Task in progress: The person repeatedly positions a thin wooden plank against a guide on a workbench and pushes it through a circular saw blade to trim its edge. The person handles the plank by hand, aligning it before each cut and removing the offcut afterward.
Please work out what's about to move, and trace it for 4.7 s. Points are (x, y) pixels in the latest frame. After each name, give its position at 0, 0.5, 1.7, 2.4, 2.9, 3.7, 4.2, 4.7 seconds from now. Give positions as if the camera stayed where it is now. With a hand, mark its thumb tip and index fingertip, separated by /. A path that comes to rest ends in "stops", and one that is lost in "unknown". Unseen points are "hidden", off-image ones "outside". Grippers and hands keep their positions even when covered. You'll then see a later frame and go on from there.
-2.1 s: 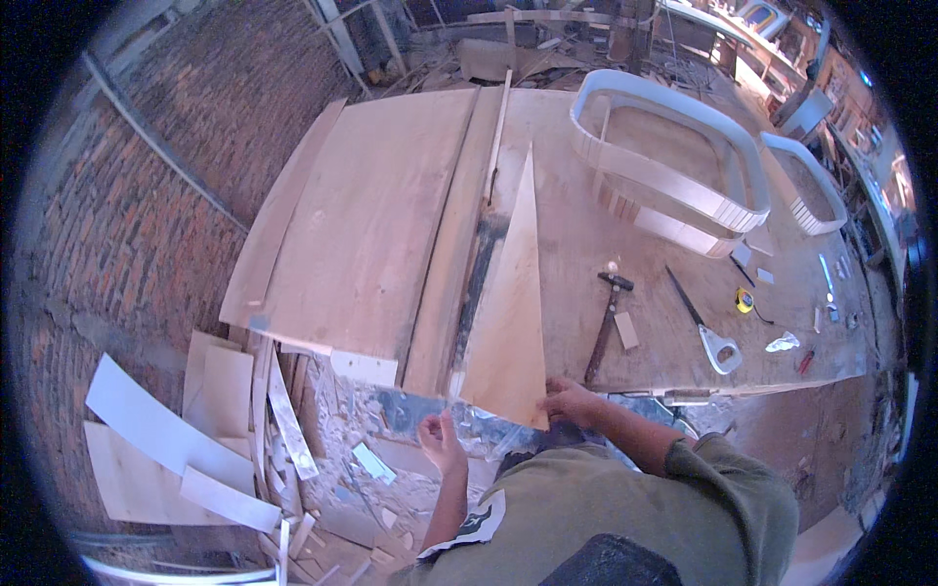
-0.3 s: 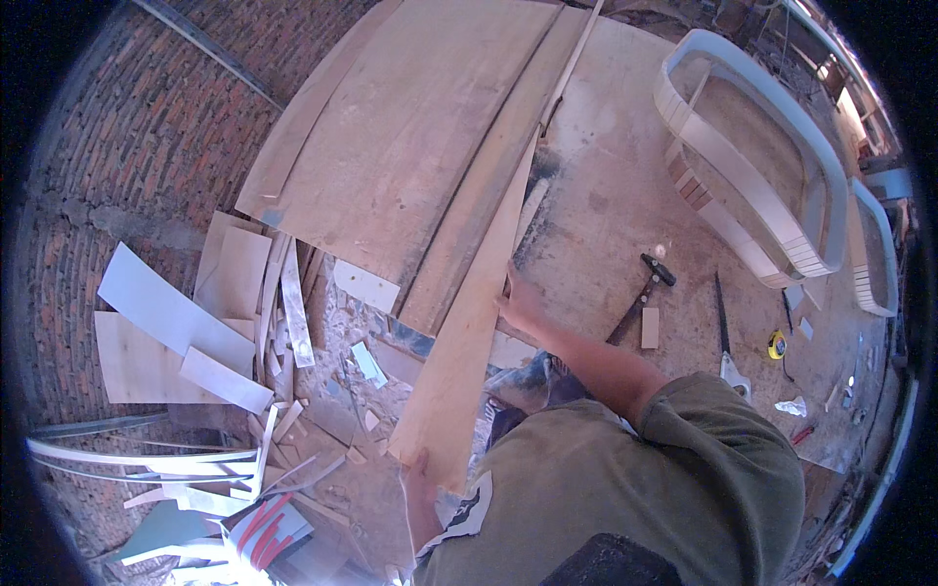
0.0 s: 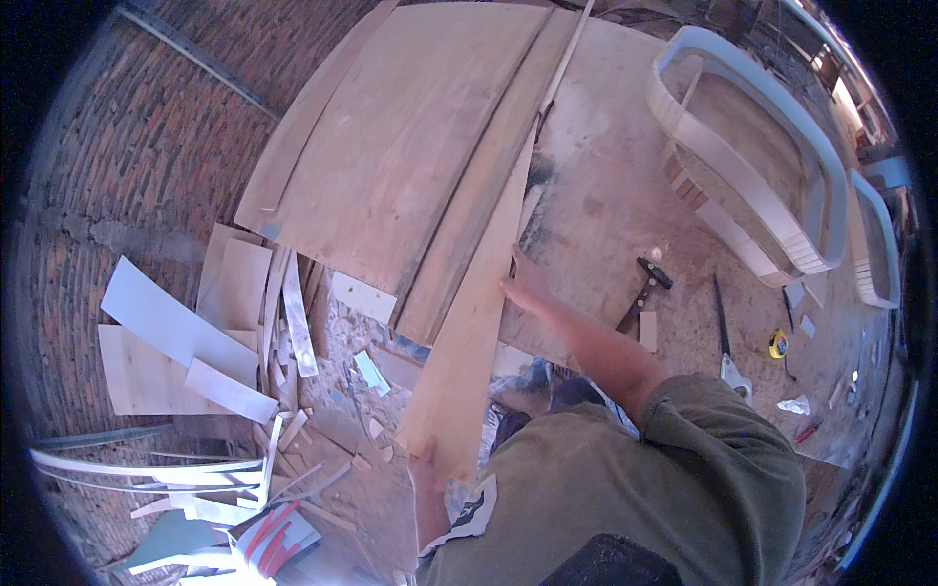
triangular plywood plank: (469, 337) (476, 315) (493, 274) (505, 257) (511, 254) (520, 234) (532, 210) (546, 173)
left hand: (434, 443)/(422, 431) (438, 426)/(430, 414) (456, 376)/(444, 365) (471, 346)/(473, 341) (477, 382)/(473, 375) (473, 329)/(475, 299) (477, 302)/(483, 272) (493, 263)/(495, 232)
right hand: (507, 281)/(520, 242) (514, 262)/(523, 227) (512, 295)/(524, 260) (522, 277)/(534, 245) (483, 377)/(507, 332) (502, 351)/(521, 301) (514, 326)/(533, 275) (530, 284)/(545, 233)

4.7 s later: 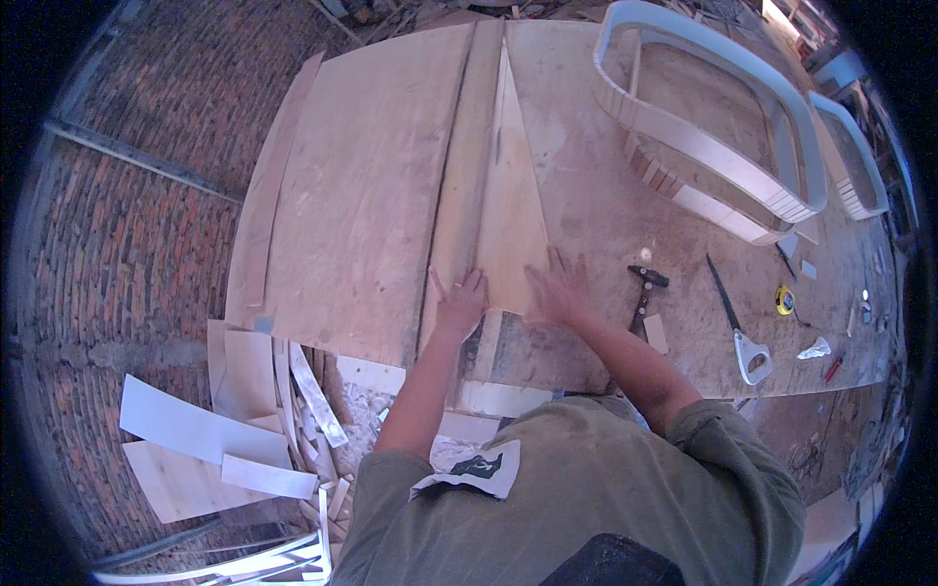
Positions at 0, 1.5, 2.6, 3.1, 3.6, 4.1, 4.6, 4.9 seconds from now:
triangular plywood plank: (514, 202) (518, 161) (522, 120) (524, 113) (524, 107) (549, 123) (563, 232) (529, 294)
left hand: (487, 306)/(480, 275) (468, 364)/(421, 346) (468, 365)/(418, 347) (472, 366)/(418, 349) (472, 368)/(421, 352) (476, 369)/(430, 352) (477, 370)/(456, 353) (484, 390)/(498, 389)
right hand: (528, 317)/(530, 263) (528, 252)/(543, 212) (533, 197)/(546, 160) (534, 188)/(545, 153) (539, 179)/(550, 145) (566, 188)/(581, 151) (568, 326)/(583, 293) (524, 389)/(534, 373)

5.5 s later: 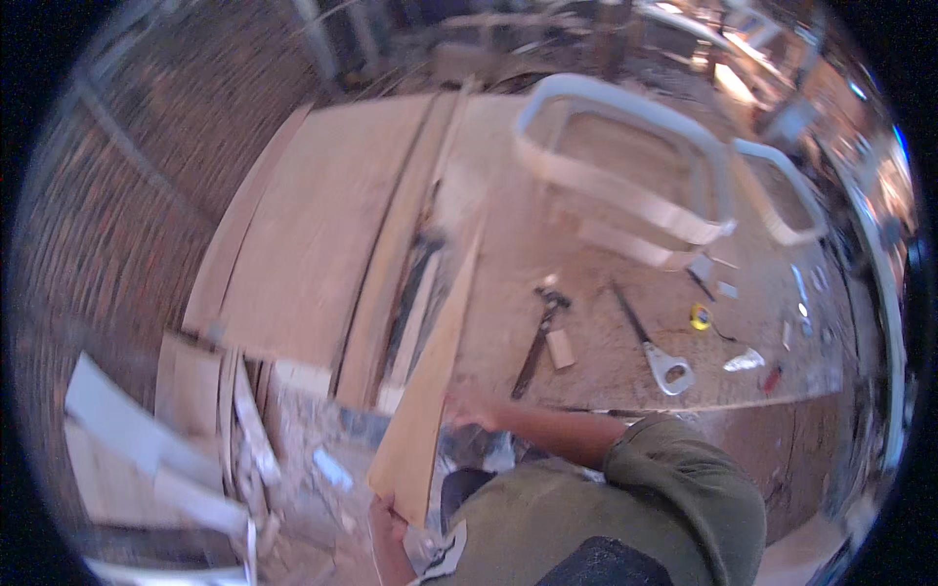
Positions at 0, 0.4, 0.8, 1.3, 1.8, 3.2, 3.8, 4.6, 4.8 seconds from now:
triangular plywood plank: (425, 403) (410, 448) (405, 445) (409, 404) (411, 386) (415, 354) (416, 344) (422, 341) (421, 334)
left hand: (392, 494)/(390, 477) (382, 545)/(376, 532) (388, 533)/(377, 519) (407, 497)/(394, 488) (406, 478)/(396, 471) (409, 442)/(409, 442) (411, 430)/(412, 430) (418, 435)/(407, 426) (414, 432)/(404, 403)
right hand: (448, 414)/(441, 392) (426, 413)/(434, 394) (426, 389)/(435, 364) (423, 361)/(433, 329) (427, 342)/(435, 311) (429, 306)/(439, 309) (430, 294)/(439, 295) (433, 437)/(439, 390) (431, 432)/(437, 385)

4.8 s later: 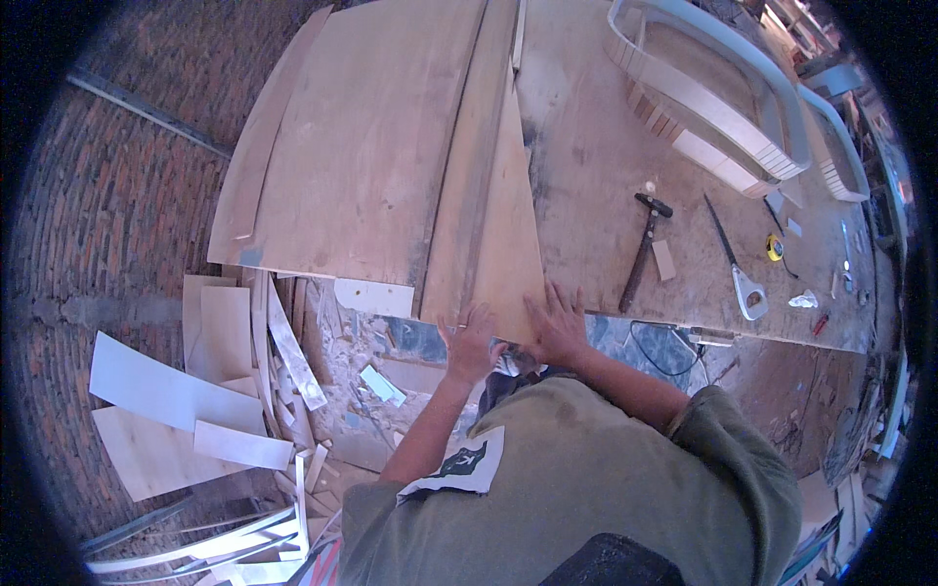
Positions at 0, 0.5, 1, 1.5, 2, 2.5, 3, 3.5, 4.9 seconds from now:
triangular plywood plank: (510, 237) (512, 223) (512, 198) (517, 179) (517, 158) (522, 141) (522, 131) (523, 111) (530, 70)
left hand: (503, 348)/(491, 317) (493, 325)/(486, 286) (492, 296)/(487, 263) (495, 276)/(490, 243) (497, 251)/(491, 219) (499, 233)/(492, 201) (477, 260)/(446, 235) (475, 293)/(431, 274) (478, 303)/(431, 278)
right hand: (523, 348)/(529, 295) (525, 332)/(531, 280) (528, 307)/(534, 256) (531, 284)/(537, 234) (531, 259)/(537, 206) (523, 238)/(537, 192) (521, 225)/(542, 184) (528, 192)/(545, 155) (529, 131)/(547, 103)

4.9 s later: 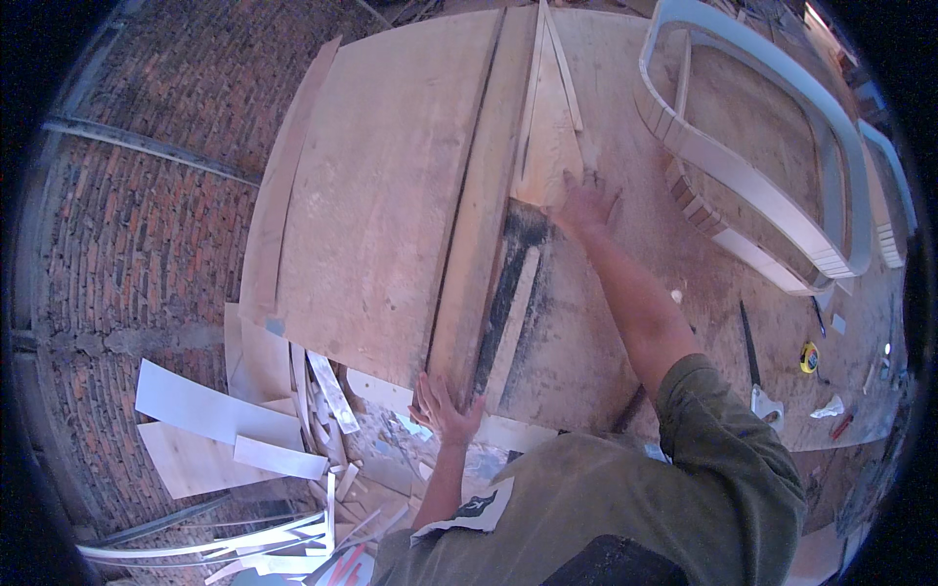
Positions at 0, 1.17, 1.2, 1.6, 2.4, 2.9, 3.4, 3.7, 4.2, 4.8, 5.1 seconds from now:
triangular plywood plank: (548, 129) (559, 118) (562, 118) (589, 112) (535, 375) (505, 409) (500, 381) (498, 369) (497, 364) (502, 340) (503, 331)
left hand: (482, 397)/(436, 374) (480, 399)/(442, 377) (480, 398)/(442, 377) (484, 397)/(448, 374) (475, 439)/(454, 430) (470, 462)/(468, 450) (476, 447)/(475, 437) (482, 448)/(486, 441) (502, 455)/(508, 458) (507, 427)/(512, 435) (507, 420)/(512, 426)
right hand: (547, 209)/(569, 170) (567, 190)/(582, 159) (570, 189)/(585, 159) (602, 164)/(616, 138) (544, 456)/(543, 422) (525, 419)/(540, 384) (513, 392)/(530, 348) (514, 384)/(529, 339) (514, 379)/(526, 337) (520, 343)/(531, 302) (522, 340)/(533, 299)

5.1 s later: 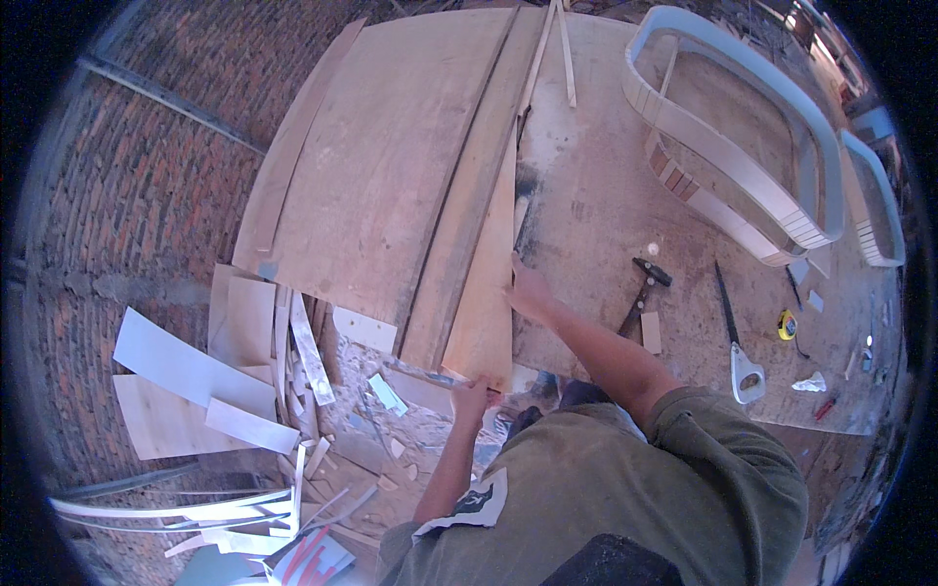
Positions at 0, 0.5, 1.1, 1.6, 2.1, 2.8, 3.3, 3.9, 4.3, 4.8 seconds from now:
triangular plywood plank: (490, 281) (488, 278) (490, 266) (500, 259) (505, 266) (506, 260) (507, 247) (514, 219) (518, 202) (519, 193)
left hand: (487, 373)/(492, 382) (476, 366)/(485, 388) (476, 350)/(487, 373) (485, 336)/(495, 361) (480, 350)/(466, 339) (474, 343)/(470, 316) (471, 328)/(470, 304) (477, 300)/(476, 276) (484, 284)/(480, 261) (489, 285)/(481, 256)
right hand: (507, 290)/(520, 254) (507, 287)/(517, 252) (507, 273)/(518, 238) (521, 289)/(520, 261) (494, 377)/(511, 333) (499, 356)/(514, 323) (502, 340)/(517, 306) (508, 313)/(523, 277) (512, 296)/(527, 260) (508, 286)/(529, 252)

